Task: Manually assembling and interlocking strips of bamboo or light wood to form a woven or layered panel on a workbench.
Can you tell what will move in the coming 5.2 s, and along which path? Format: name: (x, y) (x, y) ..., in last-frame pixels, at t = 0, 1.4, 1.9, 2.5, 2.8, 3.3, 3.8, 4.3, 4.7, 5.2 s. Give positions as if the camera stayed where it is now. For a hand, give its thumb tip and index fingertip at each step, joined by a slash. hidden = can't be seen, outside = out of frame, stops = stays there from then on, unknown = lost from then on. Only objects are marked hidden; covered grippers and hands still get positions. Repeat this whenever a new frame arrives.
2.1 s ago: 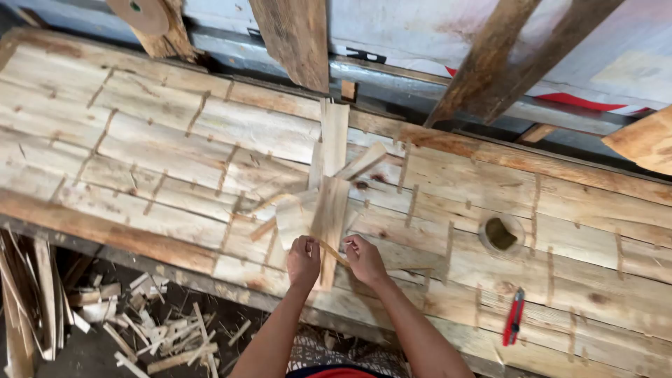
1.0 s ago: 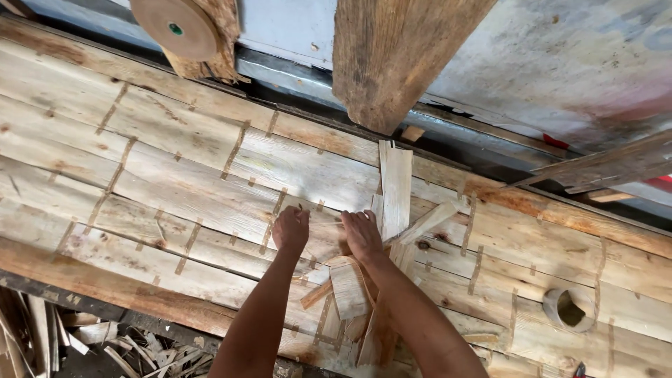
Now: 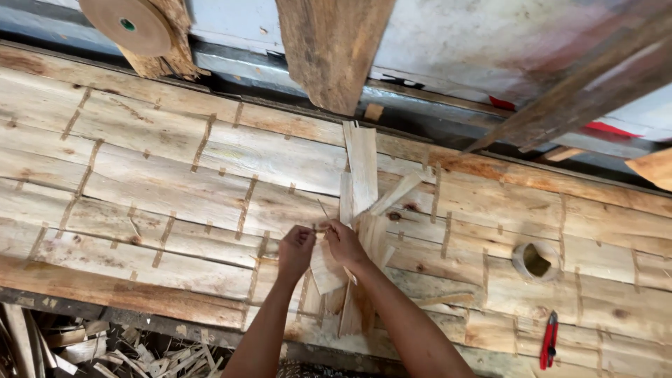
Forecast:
long brown paper tape strip: (328, 218) (360, 291) (362, 294) (361, 292) (354, 287) (348, 284) (348, 287) (364, 269) (358, 259) (363, 263)
left hand: (314, 234)/(313, 234) (421, 326)/(422, 318) (419, 311)/(423, 306) (456, 333)/(460, 324) (458, 328)/(456, 318) (463, 326)/(462, 314) (463, 328)/(462, 314) (477, 323)/(477, 316) (481, 327)/(482, 319) (479, 319)/(479, 314)
right hand: (329, 231)/(322, 225) (444, 281)/(444, 274) (441, 277)/(443, 277) outside (490, 350)/(490, 347) (505, 343)/(503, 338) (490, 326)/(491, 319) (518, 329)/(519, 312) (504, 329)/(502, 324) (495, 322)/(493, 320)

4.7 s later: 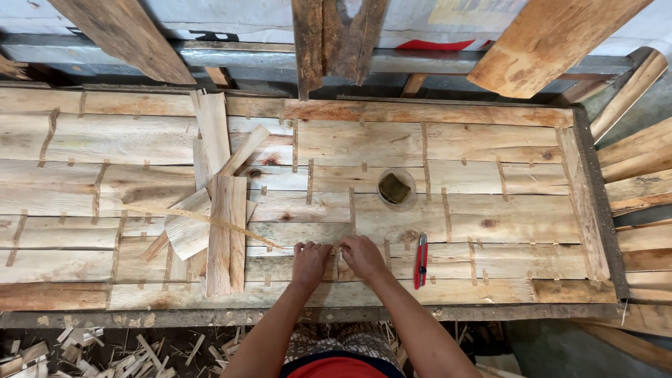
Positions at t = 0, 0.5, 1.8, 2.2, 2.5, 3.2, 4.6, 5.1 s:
short brown paper tape strip: hidden hidden hidden (367, 226) (384, 216) (405, 191) (406, 179) (400, 177)
left hand: (328, 254)/(330, 247) (324, 247)/(327, 243) (315, 231)/(313, 195) (362, 232)/(358, 229) (370, 225)/(368, 229) (393, 196)/(391, 196) (395, 182)/(391, 173) (396, 184)/(387, 179)
right hand: (343, 249)/(343, 246) (334, 244)/(336, 244) (348, 233)/(354, 219) (372, 215)/(374, 214) (397, 202)/(401, 197) (408, 188)/(406, 188) (400, 181)/(412, 178) (394, 180)/(409, 181)

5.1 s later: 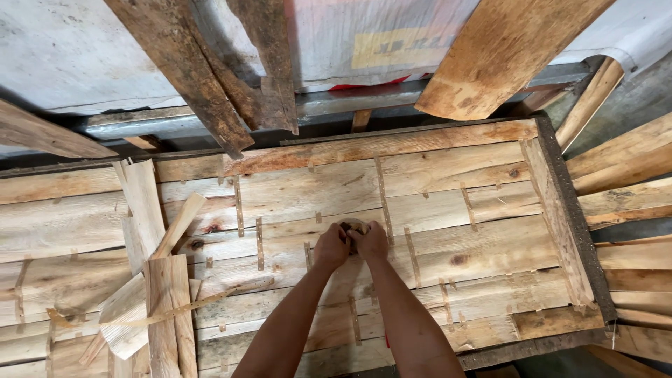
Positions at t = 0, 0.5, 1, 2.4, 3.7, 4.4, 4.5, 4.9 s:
short brown paper tape strip: (354, 230) (343, 248) (338, 260) (341, 309) (301, 373) stops
left hand: (349, 240)/(340, 236) (339, 265)/(330, 258) (328, 285)/(328, 276) (334, 342)/(333, 334) outside outside/(297, 341) outside/(296, 341) (289, 372)/(296, 341)
right hand: (348, 232)/(366, 231) (346, 235)/(361, 235) (346, 237)/(360, 235) (347, 280)/(351, 277) (302, 339)/(307, 336) (301, 339)/(305, 336) (300, 338)/(305, 336) (304, 334)/(310, 328)

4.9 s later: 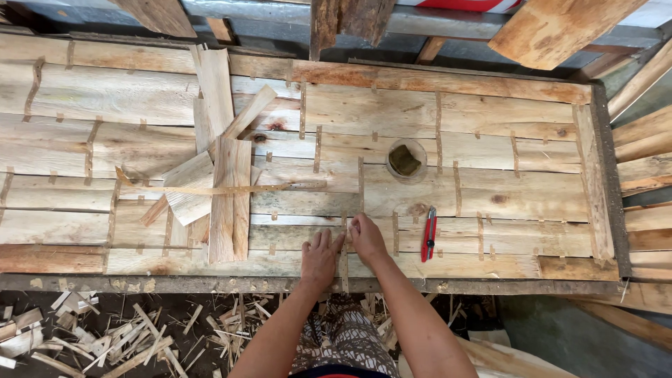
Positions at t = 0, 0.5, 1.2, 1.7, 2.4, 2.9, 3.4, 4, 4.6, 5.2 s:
left hand: (332, 256)/(342, 232) (329, 251)/(340, 229) (334, 244)/(339, 229) (333, 242)/(339, 230) (335, 244)/(337, 227) (334, 244)/(337, 227) (334, 245)/(337, 228) (338, 272)/(328, 285) (349, 281)/(348, 294) (380, 299)/(371, 300)
right hand: (350, 226)/(355, 223) (345, 230)/(357, 232) (342, 235)/(356, 229) (340, 239)/(356, 228) (341, 237)/(356, 228) (340, 244)/(356, 229) (339, 257)/(353, 234) stops

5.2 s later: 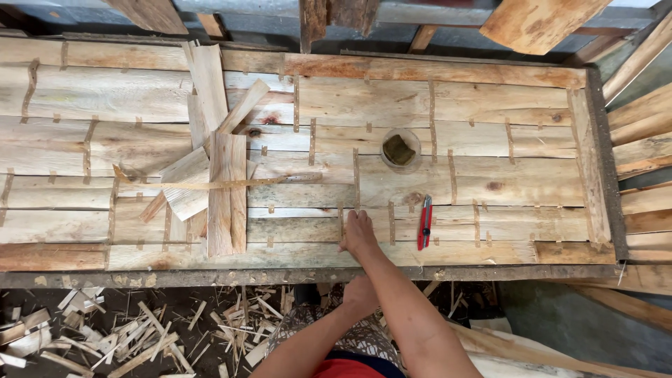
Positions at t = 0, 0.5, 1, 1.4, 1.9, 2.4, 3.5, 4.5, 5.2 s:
short brown paper tape strip: (334, 241) (327, 232) (322, 224) (317, 219) (316, 219) (315, 219) (342, 243) (367, 244) (367, 249)
left hand: (379, 287)/(370, 288) (325, 244)/(320, 246) (320, 232)/(318, 233) (315, 224)/(314, 227) (315, 226)/(313, 228) (315, 224)/(313, 227) (338, 252)/(336, 255) (367, 250)/(367, 258) (367, 254)/(369, 263)
right hand: (339, 250)/(351, 217) (342, 233)/(356, 221) (337, 232)/(357, 222) (336, 225)/(358, 222) (335, 224)/(359, 220) (333, 218)/(356, 220) (374, 246)/(375, 246) (373, 221)/(375, 220) (363, 233)/(373, 227)

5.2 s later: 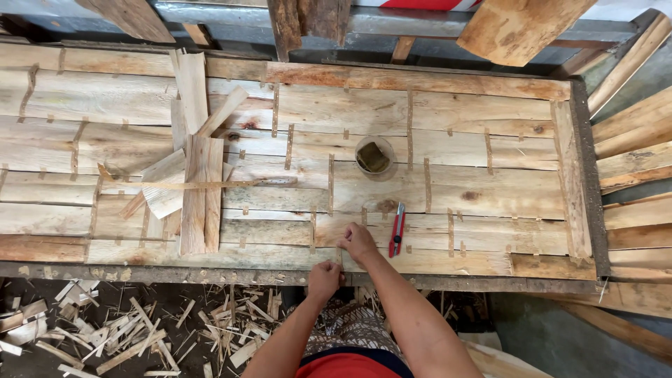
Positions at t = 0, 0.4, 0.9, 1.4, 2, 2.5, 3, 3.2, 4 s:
left hand: (338, 264)/(341, 273) (339, 265)/(342, 273) (340, 266)/(342, 275) (342, 264)/(342, 275) (348, 264)/(343, 269) (369, 284)/(363, 285) (340, 277)/(333, 280) (334, 275)/(329, 278) (335, 262)/(335, 264)

